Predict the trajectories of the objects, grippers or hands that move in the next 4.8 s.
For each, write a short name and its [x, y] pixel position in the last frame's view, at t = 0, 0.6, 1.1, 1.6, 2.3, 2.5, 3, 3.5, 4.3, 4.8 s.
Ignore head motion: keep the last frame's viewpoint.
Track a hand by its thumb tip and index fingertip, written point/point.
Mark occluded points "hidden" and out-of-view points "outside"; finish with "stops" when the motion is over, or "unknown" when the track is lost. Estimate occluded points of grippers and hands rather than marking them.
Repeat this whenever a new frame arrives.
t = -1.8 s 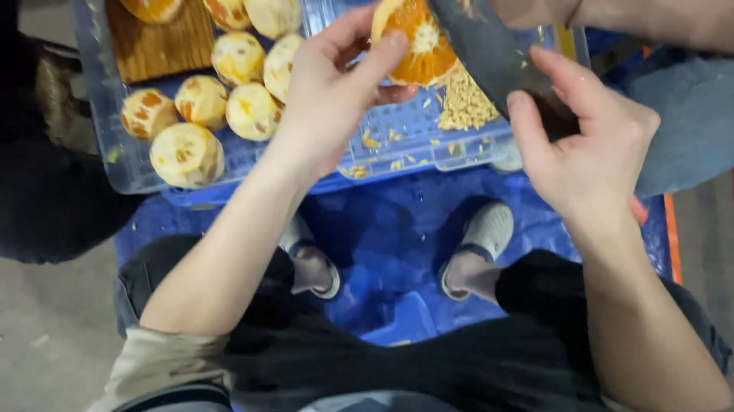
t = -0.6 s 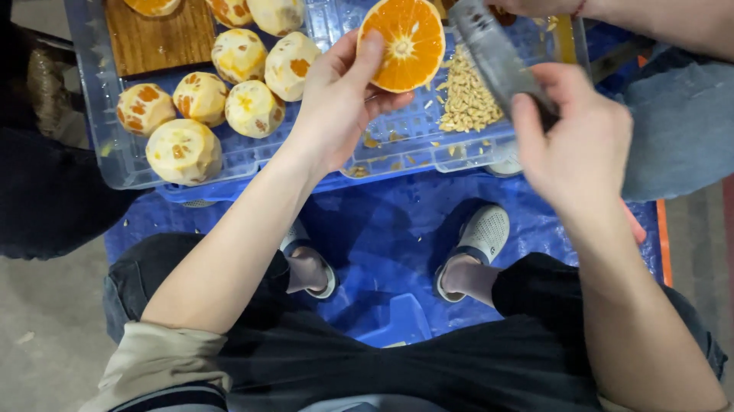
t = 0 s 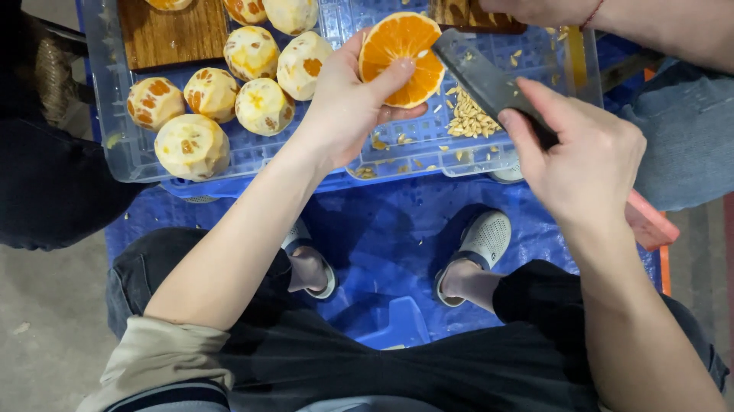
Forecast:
peeled orange slice: [403, 59] [404, 59] [409, 58] [408, 53] [411, 56] [414, 59] [417, 55] [409, 53] [410, 70] [406, 75]
knife with dark blade and red handle: [510, 102] [479, 134] [486, 108] [506, 103] [491, 116] [493, 127] [514, 101] [519, 96] [500, 102] [498, 108]
left hand: [406, 66]/[402, 38] [392, 51]/[405, 41] [391, 51]/[404, 38] [389, 49]/[399, 30] [409, 84]/[403, 27] [409, 90]/[404, 31] [407, 85]/[395, 44] [395, 65]/[394, 30] [407, 67]/[408, 42] [406, 75]/[406, 41]
right hand: [517, 110]/[528, 78] [480, 145]/[483, 113] [498, 113]/[504, 87] [517, 112]/[529, 83] [507, 120]/[509, 98] [496, 137]/[508, 107] [517, 113]/[511, 93] [523, 109]/[532, 81] [520, 108]/[524, 89] [519, 115]/[523, 97]

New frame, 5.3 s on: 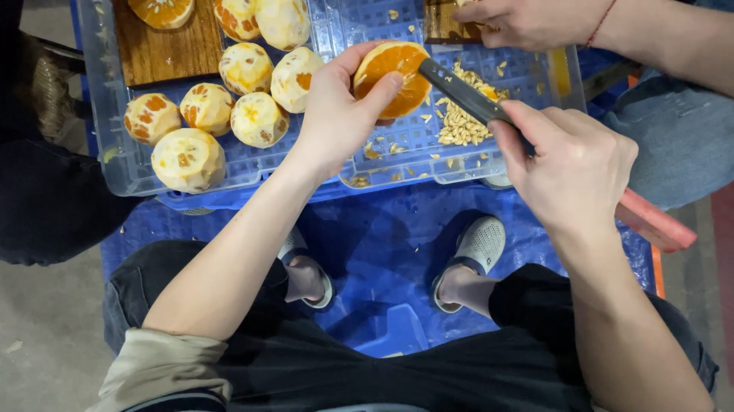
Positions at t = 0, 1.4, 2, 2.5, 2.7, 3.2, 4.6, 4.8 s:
peeled orange slice: [393, 80] [391, 92] [394, 81] [384, 79] [389, 86] [391, 91] [408, 94] [408, 91]
knife with dark blade and red handle: [487, 111] [476, 126] [493, 113] [485, 119] [493, 108] [478, 111] [492, 109] [476, 122]
left hand: [394, 81]/[391, 46] [389, 94]/[393, 59] [385, 74]/[387, 54] [382, 77]/[378, 55] [389, 88]/[385, 58] [395, 95]/[393, 54] [391, 92]/[402, 70] [390, 84]/[400, 71]
right hand: [509, 115]/[511, 102] [496, 128]/[500, 113] [505, 121]/[513, 95] [496, 129]/[501, 102] [502, 117]/[514, 88] [501, 116]/[501, 102] [502, 118]/[513, 94] [487, 130]/[496, 108]

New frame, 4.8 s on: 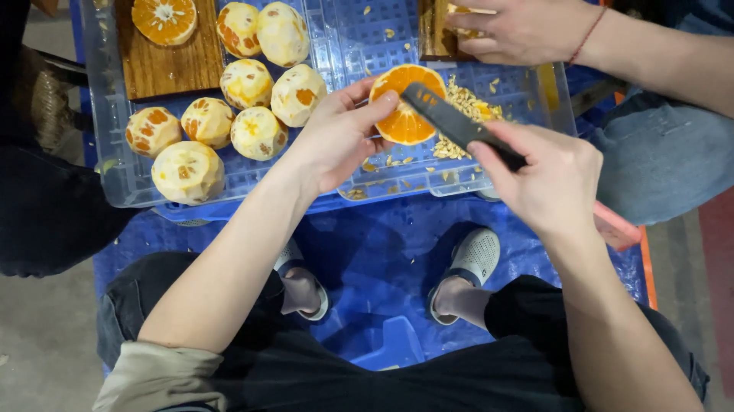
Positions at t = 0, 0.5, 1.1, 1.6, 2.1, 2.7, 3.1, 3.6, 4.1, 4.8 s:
peeled orange slice: [407, 105] [409, 112] [410, 111] [407, 111] [406, 116] [405, 116] [409, 120] [397, 101] [405, 95] [407, 104]
knife with dark blade and red handle: [473, 136] [486, 128] [486, 130] [484, 140] [481, 146] [480, 148] [477, 133] [471, 135] [493, 120] [490, 122]
left hand: [391, 99]/[400, 87] [390, 104]/[401, 97] [398, 117]/[406, 90] [400, 107]/[405, 98] [397, 114]/[406, 107] [403, 100]/[398, 96] [405, 105]/[399, 96] [385, 96]/[380, 81] [393, 96]/[390, 84] [404, 103]/[402, 96]
right hand: [483, 144]/[492, 123] [492, 139]/[502, 114] [495, 145]/[502, 116] [498, 147]/[504, 124] [489, 153]/[501, 131] [486, 157]/[495, 140] [472, 141]/[483, 123] [470, 149]/[485, 130] [498, 133]/[512, 119] [496, 134]/[507, 116]

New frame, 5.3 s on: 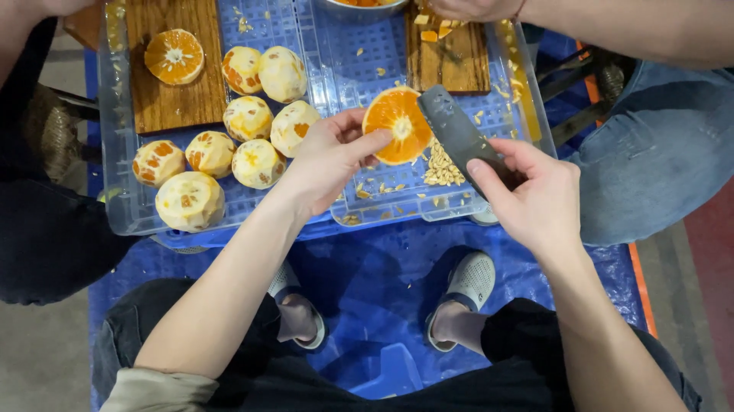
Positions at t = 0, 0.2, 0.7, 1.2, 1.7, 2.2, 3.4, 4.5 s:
knife with dark blade and red handle: [471, 152] [468, 153] [471, 151] [465, 161] [465, 161] [467, 160] [462, 166] [469, 162]
left hand: [391, 135]/[384, 117] [392, 122]/[394, 118] [386, 123]/[398, 118] [391, 124]/[393, 115] [394, 130]/[389, 125] [391, 126]/[393, 119] [388, 135]/[387, 132] [390, 121]/[394, 119]

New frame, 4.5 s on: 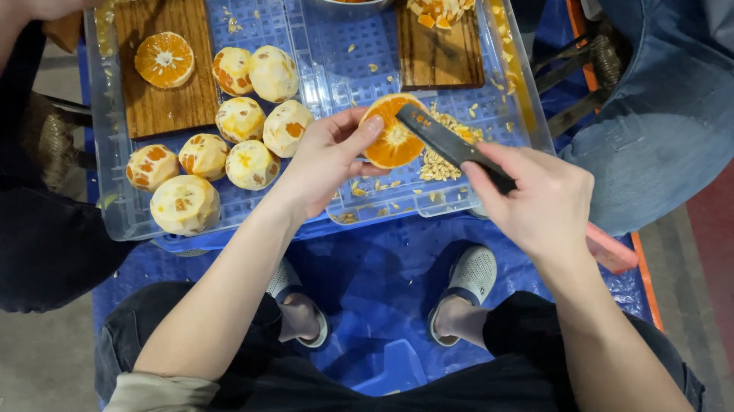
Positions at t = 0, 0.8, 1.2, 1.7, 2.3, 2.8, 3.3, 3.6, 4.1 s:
peeled orange slice: [393, 132] [396, 145] [395, 143] [397, 142] [395, 135] [391, 127] [392, 122] [390, 120] [379, 109]
knife with dark blade and red handle: [463, 156] [467, 162] [478, 153] [461, 169] [464, 160] [470, 154] [457, 170] [446, 176] [444, 183]
left hand: [382, 116]/[387, 114] [383, 125]/[395, 125] [380, 122]/[394, 125] [377, 120]/[393, 125] [372, 116]/[390, 121] [365, 109]/[383, 110] [360, 104]/[374, 107] [359, 102]/[372, 104] [368, 109]/[364, 108]
right hand: [474, 161]/[481, 151] [482, 166]/[487, 157] [497, 157]/[503, 139] [477, 169]/[482, 160] [479, 164]/[486, 149] [483, 162]/[492, 141] [462, 171]/[472, 164] [452, 176]/[458, 170] [448, 187]/[457, 177]

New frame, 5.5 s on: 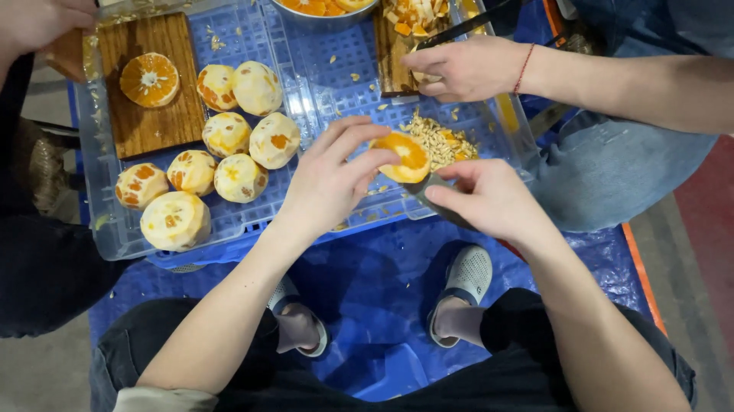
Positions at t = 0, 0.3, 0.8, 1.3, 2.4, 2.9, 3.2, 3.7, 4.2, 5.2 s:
peeled orange slice: [400, 157] [405, 136] [388, 131] [379, 138] [389, 144] [384, 132] [384, 131] [411, 108] [397, 111] [372, 131]
knife with dark blade and red handle: [445, 204] [458, 194] [466, 149] [451, 155] [453, 158] [464, 156] [450, 189] [462, 179] [448, 173] [454, 147]
left hand: [377, 158]/[397, 156] [366, 144]/[380, 135] [364, 134]/[373, 126] [359, 123]/[375, 121] [366, 134]/[371, 123] [361, 134]/[367, 122] [369, 129]/[366, 119] [357, 150]/[365, 123] [371, 130]/[377, 118] [349, 120]/[363, 113]
right hand: [429, 197]/[433, 182] [438, 178]/[444, 164] [460, 158]/[475, 142] [452, 168]/[460, 147] [454, 169]/[460, 150] [467, 166]/[479, 150] [442, 183]/[446, 169] [446, 165]/[455, 149] [443, 167]/[451, 150] [453, 156]/[463, 138]

